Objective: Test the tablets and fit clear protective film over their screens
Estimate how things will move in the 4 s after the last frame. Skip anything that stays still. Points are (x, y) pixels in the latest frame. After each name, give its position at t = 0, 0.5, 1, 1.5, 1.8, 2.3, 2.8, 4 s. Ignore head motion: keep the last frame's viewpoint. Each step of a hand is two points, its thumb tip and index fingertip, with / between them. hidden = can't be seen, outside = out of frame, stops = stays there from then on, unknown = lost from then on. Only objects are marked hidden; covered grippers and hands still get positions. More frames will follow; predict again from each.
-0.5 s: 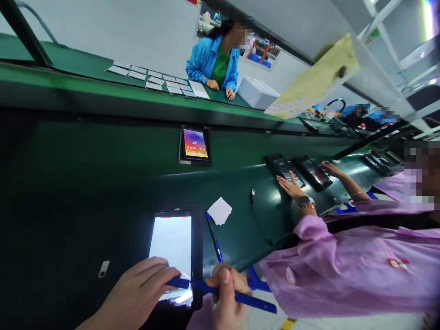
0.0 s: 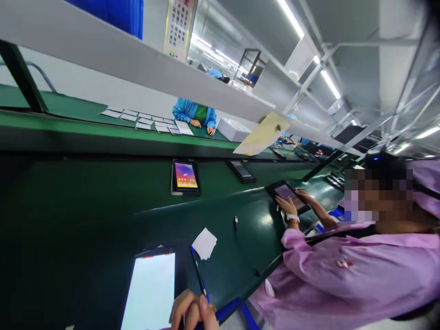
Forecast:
blue plastic pry tool: (231, 291) (245, 263) (235, 240) stops
yellow sticker sheet: (261, 136) (261, 136) (269, 133) (265, 133) (268, 134) (274, 134) (276, 134) (264, 145)

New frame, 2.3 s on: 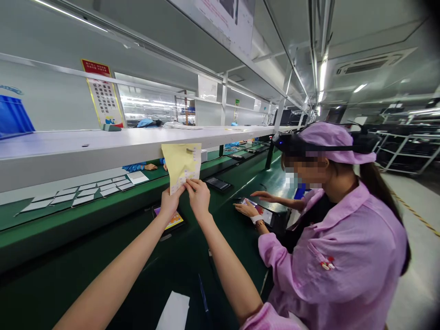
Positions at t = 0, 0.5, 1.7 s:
yellow sticker sheet: (181, 165) (181, 165) (169, 183)
left hand: (182, 183)/(181, 182) (183, 182)/(183, 182) outside
right hand: (186, 184)/(184, 180) (188, 183)/(185, 181) outside

